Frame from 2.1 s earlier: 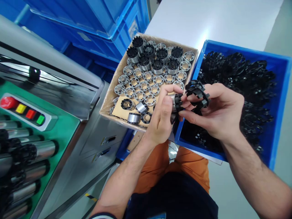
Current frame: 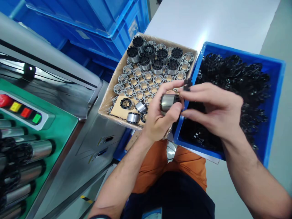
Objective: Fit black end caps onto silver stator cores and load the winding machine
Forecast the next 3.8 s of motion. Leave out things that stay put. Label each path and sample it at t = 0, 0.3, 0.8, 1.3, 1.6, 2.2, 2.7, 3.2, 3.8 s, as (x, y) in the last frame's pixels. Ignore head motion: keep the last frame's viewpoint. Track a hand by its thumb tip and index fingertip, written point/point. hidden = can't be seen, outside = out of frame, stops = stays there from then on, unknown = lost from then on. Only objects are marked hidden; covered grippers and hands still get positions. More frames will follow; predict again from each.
silver stator core: (168, 103) (174, 100) stops
silver stator core: hidden hidden (174, 91) (169, 103) (168, 105) (167, 103) (169, 103) (168, 101) (170, 106)
black plastic end cap: (188, 85) (210, 94) hidden hidden hidden hidden hidden hidden hidden
black plastic end cap: hidden hidden hidden hidden hidden (213, 89) (176, 103) (176, 104) (176, 107)
left hand: (176, 101)/(181, 86) (186, 101)/(171, 83) (179, 89)/(172, 85) (154, 85)/(179, 102) (152, 86)/(175, 108) (169, 88)/(175, 101) (165, 95)/(178, 93) (163, 96)/(182, 89) (168, 94)/(185, 91)
right hand: (182, 107)/(188, 89) (198, 98)/(198, 88) (200, 93)/(200, 83) (197, 101)/(192, 91) (197, 104)/(196, 91) (203, 89)/(205, 90) (170, 120)/(181, 109) (174, 115)/(174, 99) (178, 113)/(173, 106)

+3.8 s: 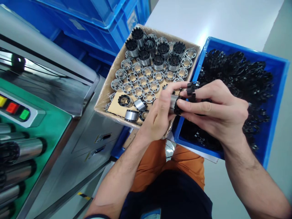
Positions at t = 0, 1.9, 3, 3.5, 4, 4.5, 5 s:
silver stator core: (173, 104) hidden (178, 87) hidden hidden hidden hidden
silver stator core: hidden hidden (146, 45) (173, 92) (176, 96) (179, 100) (173, 96)
silver stator core: hidden hidden (151, 69) (171, 108) (173, 110) (176, 113) (172, 111)
black plastic end cap: (192, 90) (186, 86) (200, 95) (191, 96) (184, 95) (185, 101) hidden
right hand: (181, 112)/(176, 104) (175, 113)/(181, 102) (186, 113)/(201, 84) (181, 112)/(194, 84) (178, 112)/(184, 91) (183, 108)/(191, 88) (197, 100)/(199, 87)

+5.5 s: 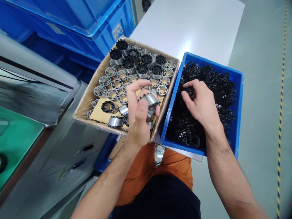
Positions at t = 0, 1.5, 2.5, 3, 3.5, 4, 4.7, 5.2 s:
silver stator core: (150, 101) (154, 107) hidden hidden (136, 93) stops
silver stator core: (150, 114) hidden (138, 107) (141, 108) (150, 102) (156, 107) (154, 101) (157, 103)
black plastic end cap: (188, 93) (162, 107) hidden hidden hidden (141, 94) stops
black plastic end cap: hidden (177, 108) (173, 102) (165, 103) (160, 104) (160, 107) (150, 105) (149, 105)
black plastic end cap: hidden (182, 109) (179, 106) (178, 102) (176, 108) (176, 111) (170, 106) (167, 104)
left hand: (152, 95)/(152, 87) (150, 99)/(166, 91) (171, 113)/(164, 86) (162, 102)/(162, 93) (140, 92)/(159, 85) (152, 100)/(168, 95) (150, 90)/(160, 89) (153, 91)/(162, 100)
right hand: (182, 93)/(182, 89) (156, 121)/(160, 100) (171, 101)/(171, 90) (161, 118)/(165, 96) (155, 121)/(160, 97) (154, 121)/(155, 101) (163, 109)/(168, 96) (167, 100)/(165, 97)

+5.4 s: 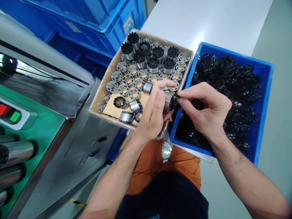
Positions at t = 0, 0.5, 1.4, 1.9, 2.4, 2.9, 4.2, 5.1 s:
silver stator core: (168, 100) (165, 101) (163, 112) stops
silver stator core: hidden hidden hidden (152, 80) (154, 88) (156, 96) (164, 100) (152, 89)
silver stator core: hidden hidden hidden (151, 99) (152, 106) (153, 114) hidden (150, 110)
black plastic end cap: hidden hidden hidden (198, 88) (155, 98) (160, 96) (166, 99) hidden
black plastic end cap: hidden hidden hidden hidden (176, 103) (184, 105) (190, 102) (175, 95)
left hand: (165, 85)/(176, 91) (181, 100)/(179, 93) (139, 91)/(139, 89) (150, 78)/(154, 82) unknown
right hand: (179, 96)/(175, 97) (173, 100)/(171, 99) (193, 112)/(196, 103) (192, 94)/(194, 93) (149, 113)/(153, 92) (159, 109)/(159, 87) (165, 104)/(168, 80) (174, 95)/(174, 87)

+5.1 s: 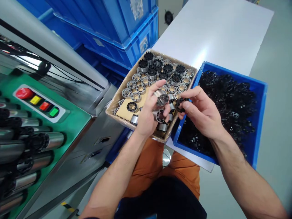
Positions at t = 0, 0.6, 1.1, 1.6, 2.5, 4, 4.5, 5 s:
silver stator core: (161, 98) (168, 106) (168, 106) (161, 103) (161, 103) hidden hidden hidden
silver stator core: (160, 116) (165, 120) hidden hidden (97, 201) hidden hidden hidden
black plastic end cap: (181, 105) (175, 106) (172, 106) hidden hidden hidden hidden hidden
left hand: (158, 90)/(165, 86) (165, 97)/(176, 98) (173, 103)/(178, 96) unknown
right hand: (181, 105)/(180, 99) (178, 103)/(174, 100) (175, 101)/(168, 101) (206, 139)/(197, 132) (202, 135)/(198, 130) unknown

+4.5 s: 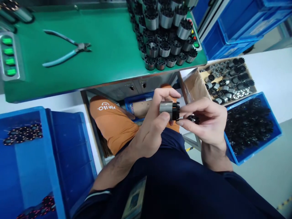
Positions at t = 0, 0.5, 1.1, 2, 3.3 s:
silver stator core: (166, 110) (143, 115) (152, 101) (236, 66) (213, 80)
black plastic end cap: (176, 111) (150, 115) (155, 97) hidden hidden
black plastic end cap: (193, 119) (193, 112) (193, 105) (244, 75) (215, 82)
left hand: (172, 107)/(178, 98) (142, 110)/(160, 108) (169, 107)/(165, 107) (248, 51)/(237, 71) (180, 106)/(175, 105)
right hand: (170, 123)/(179, 107) (153, 127)/(144, 124) (192, 92)/(191, 90) (242, 74)/(249, 67) (208, 79)/(210, 72)

